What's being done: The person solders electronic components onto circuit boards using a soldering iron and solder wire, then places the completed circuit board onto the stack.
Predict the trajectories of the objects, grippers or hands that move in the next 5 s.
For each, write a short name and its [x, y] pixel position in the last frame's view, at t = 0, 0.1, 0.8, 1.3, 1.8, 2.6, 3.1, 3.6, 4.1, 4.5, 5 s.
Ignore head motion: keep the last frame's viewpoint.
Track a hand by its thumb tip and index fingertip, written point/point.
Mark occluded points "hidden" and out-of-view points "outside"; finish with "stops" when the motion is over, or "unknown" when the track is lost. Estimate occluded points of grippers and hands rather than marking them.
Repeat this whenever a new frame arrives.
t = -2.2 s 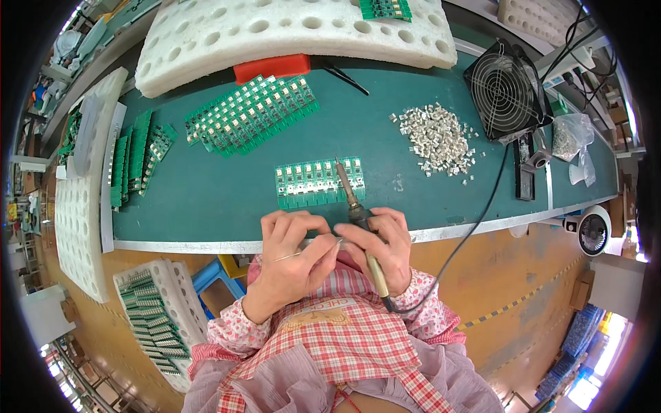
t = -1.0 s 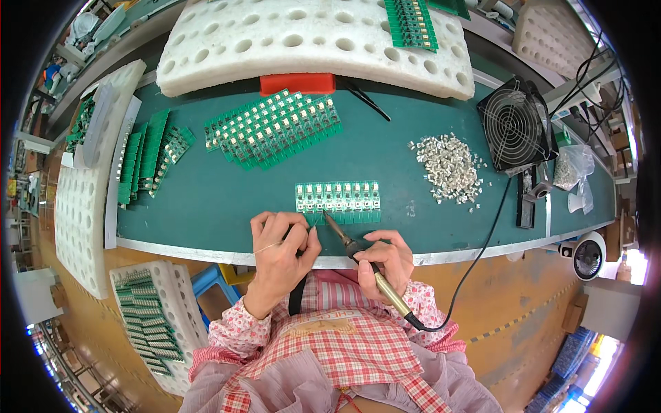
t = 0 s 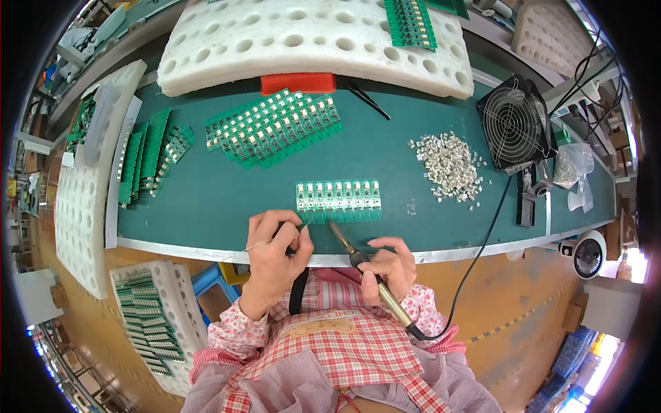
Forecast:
soldering iron: [366, 267] [361, 268] [350, 260] [352, 262] [345, 261] [340, 260] [349, 270] [440, 236] [435, 236] [436, 238] [445, 236]
solder wire: [266, 242] [264, 240] [272, 239] [266, 239] [261, 237] [260, 237] [254, 238] [278, 199] [282, 199] [255, 154] [189, 162]
long green circuit board panel: [339, 201] [339, 201] [339, 201] [339, 201] [339, 201] [339, 201] [339, 201] [337, 200] [337, 204] [299, 131] [303, 144]
left hand: [303, 232]/[294, 245] [299, 231]/[291, 243] [305, 227]/[297, 240] [302, 228]/[294, 241] [297, 227]/[290, 235] [297, 224]/[288, 237] [291, 222]/[285, 237] [336, 219]/[326, 184] [335, 220]/[334, 181] [300, 154]/[296, 119] [216, 159]/[216, 159]
right hand: [360, 267]/[364, 266] [356, 267]/[360, 266] [345, 261]/[350, 260] [350, 263]/[353, 263] [341, 262]/[344, 260] [338, 261]/[341, 262] [347, 272]/[348, 268] [443, 237]/[443, 226] [435, 242]/[438, 230] [438, 242]/[439, 230] [454, 239]/[449, 228]

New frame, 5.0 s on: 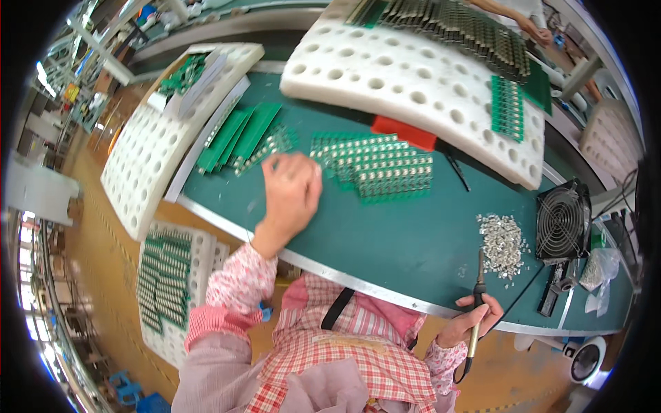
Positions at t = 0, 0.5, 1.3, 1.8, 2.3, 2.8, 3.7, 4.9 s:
soldering iron: [478, 301] [483, 295] [437, 289] [440, 283] [441, 293] [443, 291] [446, 305] [445, 311]
solder wire: [287, 160] [236, 147] [371, 288] [341, 256] [358, 238] [365, 230] [352, 262] [354, 259]
small green circuit board: [284, 139] [289, 139] [409, 250] [409, 250] [410, 247] [410, 255] [407, 252] [404, 248]
left hand: [316, 169]/[316, 170] [279, 154]/[282, 130] [395, 301]/[397, 289] [377, 271]/[364, 277] [392, 261]/[398, 239] [392, 255]/[404, 240] [388, 274]/[381, 277] [394, 270]/[380, 272]
right hand: [484, 306]/[483, 296] [493, 297]/[492, 287] [413, 300]/[422, 286] [415, 289]/[425, 283] [425, 286]/[444, 274] [426, 291]/[443, 282] [436, 302]/[446, 296] [443, 314]/[445, 306]

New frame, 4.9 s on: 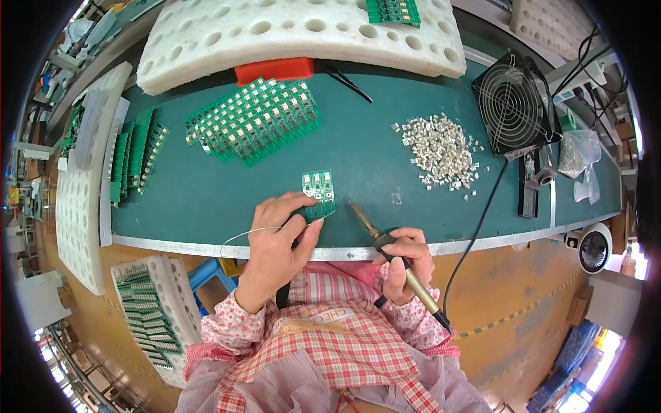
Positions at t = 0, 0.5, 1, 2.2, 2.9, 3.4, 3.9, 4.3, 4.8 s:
soldering iron: [393, 253] [383, 255] [376, 254] [373, 256] [372, 254] [384, 253] [369, 257] [363, 255] [371, 266]
left hand: [315, 223]/[302, 231] [320, 223]/[311, 231] [323, 221]/[315, 227] [315, 222]/[308, 229] [311, 222]/[306, 226] [308, 222]/[303, 226] [311, 220]/[308, 224] [313, 219]/[309, 223] [305, 223]/[301, 226]
right hand: [391, 257]/[391, 246] [377, 261]/[378, 253] [369, 257]/[370, 251] [367, 258]/[367, 253] [367, 258]/[368, 255] [379, 255]/[378, 249] [362, 259]/[362, 255] [357, 258]/[356, 254] [365, 266]/[363, 264]

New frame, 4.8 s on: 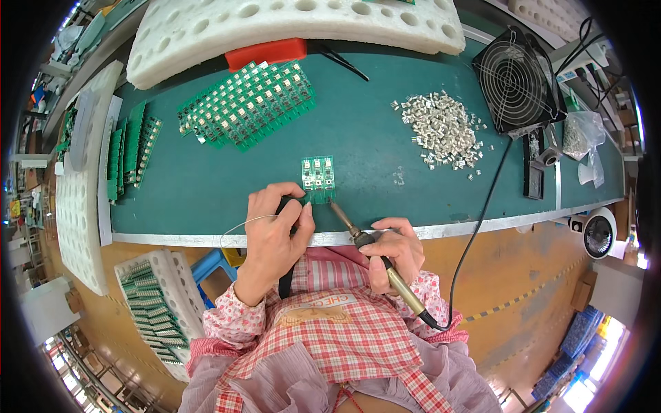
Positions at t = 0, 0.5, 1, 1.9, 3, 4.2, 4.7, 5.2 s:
soldering iron: [374, 251] [366, 241] [373, 245] [364, 240] [357, 241] [354, 240] [362, 251] [394, 242]
solder wire: [261, 217] [263, 214] [261, 215] [264, 213] [260, 211] [255, 210] [254, 210] [281, 190]
small green circuit board: [318, 179] [319, 178] [320, 178] [317, 176] [319, 178] [318, 177] [319, 177] [332, 180]
left hand: [304, 209]/[300, 212] [304, 207]/[299, 211] [303, 208]/[298, 212] [314, 202]/[307, 207] [304, 203]/[299, 207] [299, 200]/[298, 186] [301, 201]/[299, 187] [333, 195]/[337, 162]
right hand: [368, 251]/[366, 249] [360, 243]/[359, 241] [366, 248]/[362, 248] [360, 242]/[357, 240] [352, 244]/[350, 241] [348, 243]/[345, 240] [357, 254]/[351, 250] [389, 244]/[388, 238]

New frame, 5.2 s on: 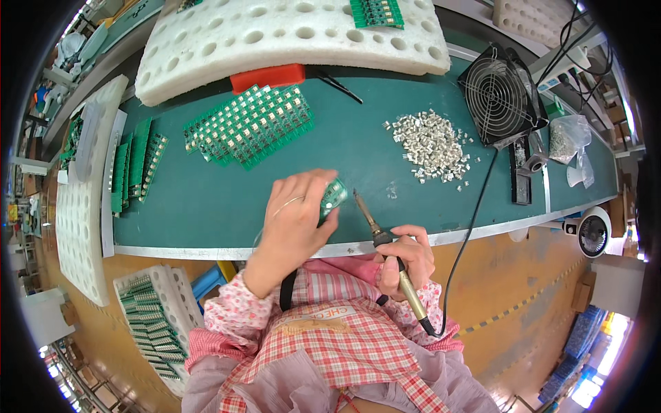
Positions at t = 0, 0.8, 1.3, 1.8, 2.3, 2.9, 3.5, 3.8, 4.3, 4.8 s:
soldering iron: [389, 251] [380, 214] [373, 219] [386, 230] [381, 249] [367, 253] [397, 245] [387, 245] [374, 248] [386, 245]
solder wire: [283, 205] [258, 202] [252, 216] [259, 215] [272, 212] [276, 213] [262, 197] [266, 208] [265, 209] [271, 210]
small green circuit board: [330, 196] [323, 197] [326, 195] [327, 200] [327, 199] [327, 198] [325, 197] [328, 200] [328, 201] [335, 209]
left hand: [331, 211]/[335, 179] [314, 217]/[310, 180] [321, 234]/[333, 216] [320, 225]/[306, 227] [319, 209]/[313, 211] [322, 208]/[317, 211] [318, 219]/[305, 202] [325, 222]/[309, 208] [326, 222]/[309, 207] [322, 208]/[313, 209]
right hand: [385, 253]/[384, 247] [367, 221]/[372, 207] [353, 229]/[355, 211] [369, 243]/[376, 233] [375, 247]/[377, 242] [361, 250]/[365, 251] [390, 243]/[393, 238] [381, 242]/[382, 238] [369, 247]/[373, 245] [381, 243]/[382, 240]

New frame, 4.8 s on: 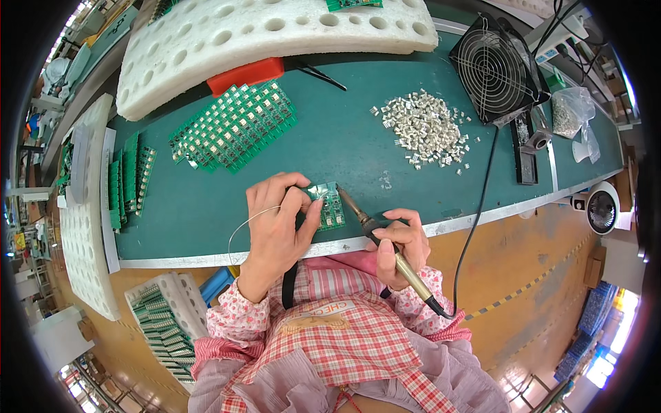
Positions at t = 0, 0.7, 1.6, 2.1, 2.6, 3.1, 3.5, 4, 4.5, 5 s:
soldering iron: [383, 239] [382, 247] [393, 246] [382, 244] [362, 243] [364, 253] [395, 243] [384, 237] stops
solder wire: [261, 212] [273, 213] [267, 215] [278, 211] [284, 211] [281, 211] [273, 210] [272, 208] [268, 209] [260, 216]
small green circuit board: [325, 205] [329, 204] [329, 201] stops
left hand: [314, 204]/[304, 207] [324, 208]/[318, 211] [326, 223]/[310, 214] [325, 204]/[319, 206] [331, 202]/[325, 197] [328, 202]/[322, 201] [322, 203]/[315, 204] [319, 204]/[315, 204] [313, 206]/[309, 206] [307, 211]/[302, 214]
right hand: [377, 236]/[379, 234] [379, 246]/[380, 241] [388, 248]/[391, 241] [376, 244]/[374, 240] [359, 243]/[354, 238] [362, 255]/[355, 248] [392, 240]/[391, 237] [377, 234]/[378, 230] [372, 238]/[373, 236] [382, 237]/[380, 232]

